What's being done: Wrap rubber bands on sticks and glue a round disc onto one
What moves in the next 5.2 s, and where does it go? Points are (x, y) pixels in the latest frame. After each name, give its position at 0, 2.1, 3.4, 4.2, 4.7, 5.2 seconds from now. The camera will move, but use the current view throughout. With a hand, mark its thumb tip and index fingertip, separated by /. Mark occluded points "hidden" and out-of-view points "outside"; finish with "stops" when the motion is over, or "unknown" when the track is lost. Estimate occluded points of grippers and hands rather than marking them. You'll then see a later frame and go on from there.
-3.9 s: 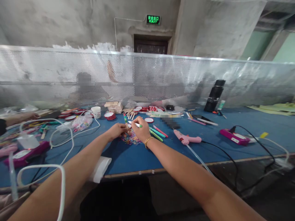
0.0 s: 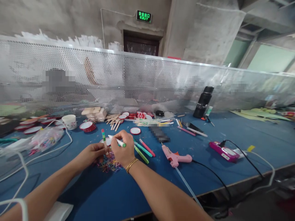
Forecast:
left hand: (112, 149)/(108, 154) (112, 150)/(111, 149) (114, 149)/(111, 151) stops

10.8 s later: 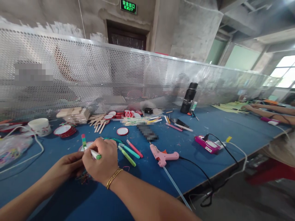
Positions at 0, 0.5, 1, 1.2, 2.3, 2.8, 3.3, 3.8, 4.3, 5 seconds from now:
white marker with green end: (94, 153) (96, 152) (96, 154) (96, 155) (96, 155) (99, 154) (95, 158) stops
wooden craft stick with colored stripes: (85, 145) (84, 146) (82, 148) (83, 148) (82, 149) (82, 154) (83, 154) (82, 154) stops
left hand: (91, 158)/(92, 161) (92, 158)/(89, 164) (89, 161)/(82, 168) (90, 162)/(86, 167) (89, 164)/(86, 166) (90, 166)/(90, 167) (90, 165)/(88, 165) (90, 165)/(86, 167) stops
right hand: (89, 151)/(92, 150) (91, 150)/(93, 151) (90, 152)/(91, 154) (91, 152)/(92, 154) (90, 153)/(91, 157) (92, 153)/(92, 153) (89, 157)/(91, 159) (90, 156)/(93, 158) (91, 155)/(93, 158) (88, 157)/(91, 158)

